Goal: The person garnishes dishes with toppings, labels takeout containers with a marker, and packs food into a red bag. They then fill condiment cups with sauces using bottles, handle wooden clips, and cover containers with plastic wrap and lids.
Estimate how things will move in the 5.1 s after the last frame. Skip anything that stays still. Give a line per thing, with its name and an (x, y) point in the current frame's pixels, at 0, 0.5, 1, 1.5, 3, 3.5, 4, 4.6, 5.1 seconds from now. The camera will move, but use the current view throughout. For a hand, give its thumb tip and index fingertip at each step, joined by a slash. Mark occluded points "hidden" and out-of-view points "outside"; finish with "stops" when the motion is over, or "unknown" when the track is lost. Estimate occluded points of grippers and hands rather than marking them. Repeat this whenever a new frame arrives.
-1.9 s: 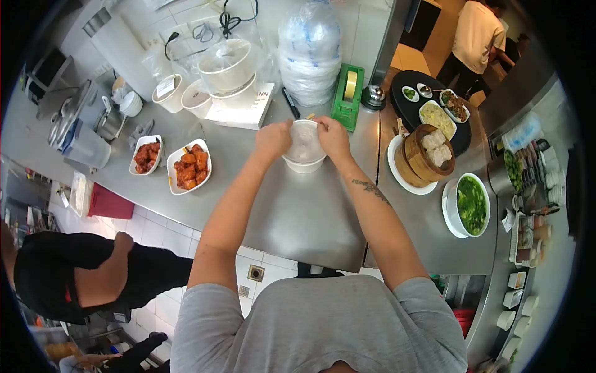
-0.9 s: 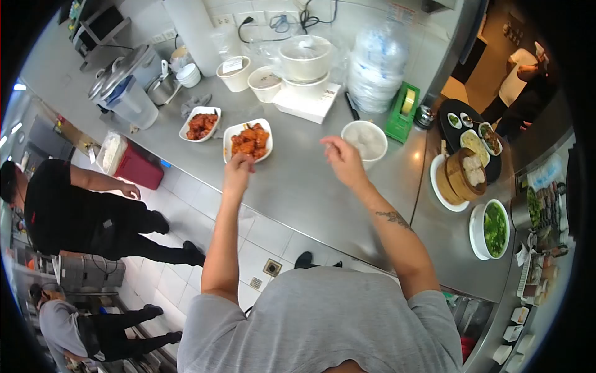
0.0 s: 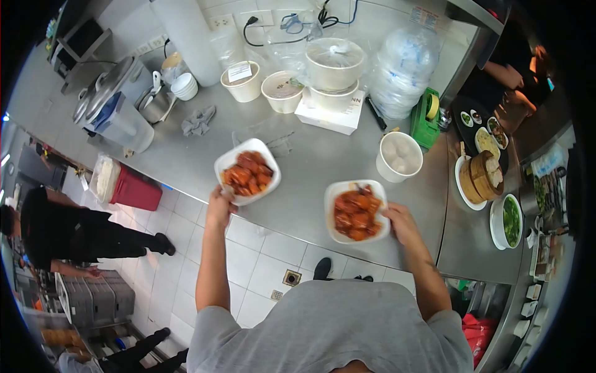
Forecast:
square white bowl of orange sauced chunks: (357, 213) (445, 222) stops
square white bowl of dark red glazed meat: (248, 172) (360, 180) stops
crumpled grey cloth: (198, 120) (198, 120) (196, 122) (223, 146) (407, 216) (407, 216) (426, 195) hidden hidden
flat grey cloth: (265, 138) (265, 143) (295, 195) (370, 245) (516, 314) stops
white bowl of green soup on a saucer: (507, 222) (507, 222) (507, 222) (507, 222) (511, 207) (512, 191) stops
left hand: (232, 196)/(232, 184) (261, 149)/(260, 137) (223, 113)/(220, 108) (231, 151)/(228, 151) (423, 198)/(419, 200) (423, 190)/(427, 186) (437, 186)/(447, 185) (472, 171)/(472, 155) (472, 166)/(473, 154)
right hand: (383, 211)/(376, 210) (463, 236)/(456, 234) (295, 213)/(291, 190) (368, 268)/(362, 257) (504, 231)/(504, 228) (506, 212)/(504, 211) (482, 205)/(483, 204) (498, 194)/(503, 177) (480, 203)/(499, 192)

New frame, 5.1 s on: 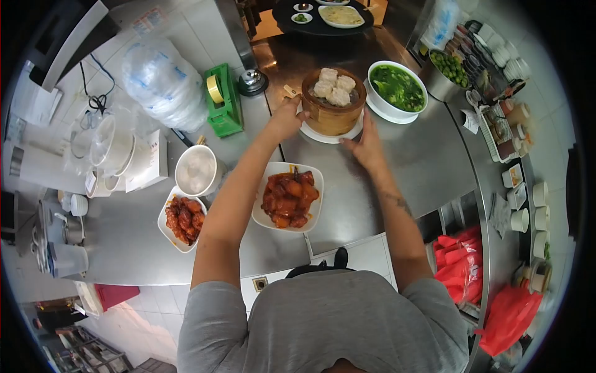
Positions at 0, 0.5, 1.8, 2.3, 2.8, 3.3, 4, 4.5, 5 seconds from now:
square white bowl of orange sauced chunks: (289, 197) (289, 197) (299, 194) (307, 187) stops
crumpled grey cloth: hidden (242, 187) (254, 230) (245, 251) (267, 233) (241, 241) (235, 260) (217, 291) (172, 256)
left hand: (302, 110)/(299, 94) (234, 179)/(234, 173) (243, 224)/(254, 221) (228, 247)/(247, 240) (244, 234)/(239, 225) (244, 262)/(232, 248) (196, 264)/(213, 257) (188, 278)/(184, 270) (159, 248)/(154, 240)
right hand: (344, 141)/(366, 109) (343, 148)/(344, 136) (330, 177)/(326, 176) (266, 236)/(267, 238) (270, 220)/(271, 216) (242, 241)/(238, 248) (223, 242)/(211, 245) (229, 307)/(211, 303) (201, 215)/(201, 215)

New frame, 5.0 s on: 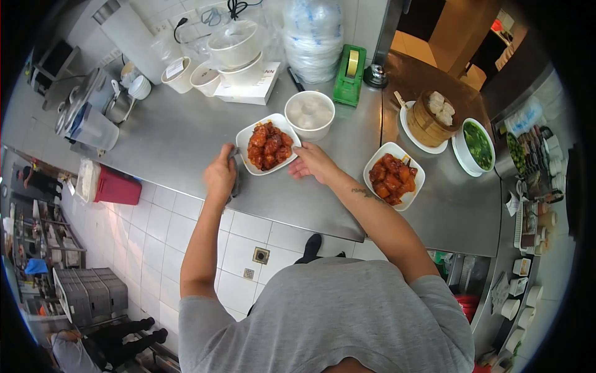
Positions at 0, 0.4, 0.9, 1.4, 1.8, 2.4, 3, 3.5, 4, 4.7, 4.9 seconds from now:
square white bowl of orange sauced chunks: (394, 176) (394, 176) (394, 176) (394, 176) (393, 175) (457, 194) (463, 195) stops
square white bowl of dark red glazed meat: (268, 145) (268, 144) (274, 153) (306, 171) (440, 221) (489, 257) (505, 280) (503, 303) (509, 292) (509, 282) (509, 279)
crumpled grey cloth: (234, 173) (237, 169) (233, 184) stops
left hand: (232, 157)/(232, 147) (241, 171)/(249, 160) (212, 172)/(220, 166) (233, 166)/(226, 152) (372, 174)/(375, 174) (450, 192)/(446, 183) (530, 263)/(530, 261) (524, 268)/(525, 264) (528, 267)/(528, 264) (524, 265)/(524, 265) (529, 264)/(529, 264)
right hand: (296, 149)/(291, 150) (293, 150)/(286, 150) (300, 161)/(293, 159) (342, 190)/(331, 183) (453, 250)/(447, 236) (488, 280)/(486, 271) (498, 302)/(498, 293) (496, 322)/(496, 314) (504, 310)/(503, 303) (505, 300)/(503, 294) (505, 298)/(504, 292)

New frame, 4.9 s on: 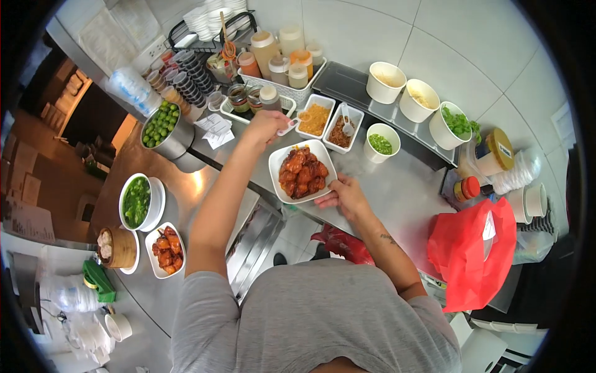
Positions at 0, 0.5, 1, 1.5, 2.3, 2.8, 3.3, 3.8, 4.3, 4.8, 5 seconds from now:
square white bowl of orange sauced chunks: (167, 250) (167, 250) (167, 250) (167, 250) (263, 212) (317, 185) (306, 175) (294, 178) (292, 178) (299, 181) (292, 190)
square white bowl of dark red glazed meat: (303, 172) (258, 183) (202, 202) (180, 193) stops
small clear plastic spoon: (290, 126) (232, 173) (177, 206) (138, 219) (291, 120) (315, 116) (299, 116) (283, 148) (270, 162) (311, 114) (315, 115)
left hand: (287, 127)/(291, 124) (215, 186)/(219, 179) (171, 226)/(173, 219) (135, 237)/(136, 229) (275, 127)/(278, 124) (313, 116)/(309, 116) (294, 117)/(297, 117) (265, 159)/(269, 155) (252, 183)/(255, 176) (303, 119)/(304, 115) (310, 119)/(311, 110)
right hand: (331, 185)/(322, 181) (284, 189)/(277, 189) (219, 203)/(217, 203) (193, 243)/(193, 239) (290, 222)/(284, 208) (341, 200)/(338, 188) (331, 187)/(327, 178) (320, 189)/(314, 178) (318, 190)/(313, 180) (324, 193)/(319, 181) (315, 199)/(308, 188)

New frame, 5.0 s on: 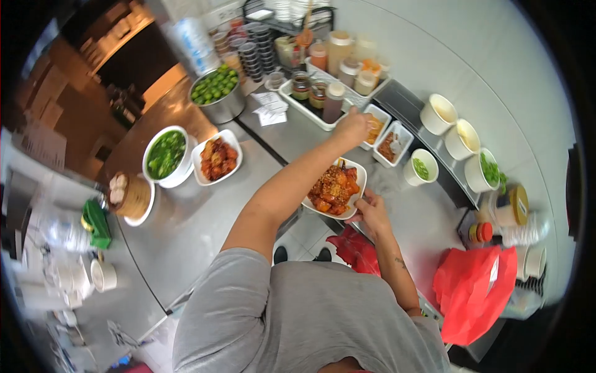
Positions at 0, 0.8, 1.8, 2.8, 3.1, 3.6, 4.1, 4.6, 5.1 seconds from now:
square white bowl of orange sauced chunks: (334, 187) (194, 227) (163, 221) (143, 213) stops
square white bowl of dark red glazed meat: (217, 158) (217, 158) (217, 158) (217, 158) (216, 159) (179, 176) stops
crumpled grey cloth: (123, 335) (123, 335) (123, 335) (123, 335) (123, 335) (123, 335) (123, 335) (114, 337) (105, 330)
white bowl of green soup on a saucer: (169, 156) (169, 156) (169, 157) (163, 141) stops
bamboo dumpling steamers on a white plate: (130, 196) (130, 197) (127, 174) stops
left hand: (369, 126)/(371, 118) (144, 219)/(147, 217) (152, 241)/(159, 235) (132, 239)/(140, 236) (131, 252)/(140, 251) (135, 253)/(142, 259) (214, 322)/(216, 314) (125, 334)/(115, 328) (91, 306)/(90, 303)
right hand: (356, 201)/(350, 190) (218, 221)/(213, 215) (179, 180)/(180, 184) (158, 174)/(157, 168) (231, 134)/(230, 135) (197, 151)/(203, 147) (246, 238)/(249, 240) (236, 271)/(241, 275) (94, 262)/(95, 256)

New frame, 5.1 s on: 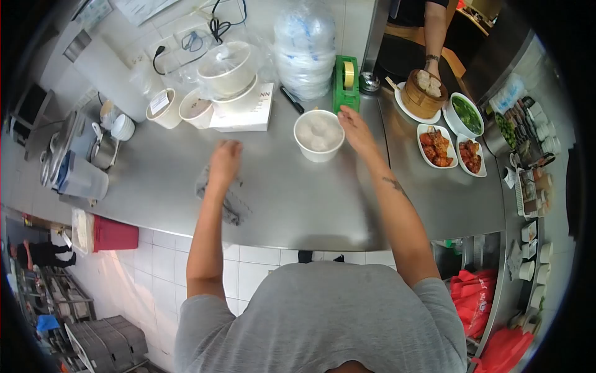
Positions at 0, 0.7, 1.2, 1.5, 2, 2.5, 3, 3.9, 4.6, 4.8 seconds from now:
white lidded takeout tub of dumplings: (319, 135) (364, 156) (364, 156) (364, 156) (364, 156) (351, 163) (342, 168) (315, 185) stops
crumpled grey cloth: (223, 194) (256, 161) (282, 102) (267, 149) (212, 182) (231, 170) (137, 183) (138, 188) stops
black marker: (292, 100) (290, 97) (307, 106) (306, 108) (300, 116) stops
wooden clothespin: hidden (301, 120) (313, 132) (318, 140) stops
left hand: (238, 147)/(238, 143) (256, 160)/(257, 149) (296, 110)/(287, 102) (272, 154)/(268, 147) (221, 188)/(214, 183) (241, 178)/(239, 171) (139, 184)/(138, 176) (359, 103)/(359, 107) (344, 218)/(343, 222) (316, 235)/(315, 243)
right hand: (342, 115)/(341, 110) (305, 110)/(300, 102) (315, 122)/(315, 120) (312, 120)/(308, 108) (372, 129)/(369, 124) (371, 134)/(363, 138) (358, 143)/(352, 147) (365, 88)/(347, 99) (340, 101)/(335, 98) (318, 131)/(319, 105)

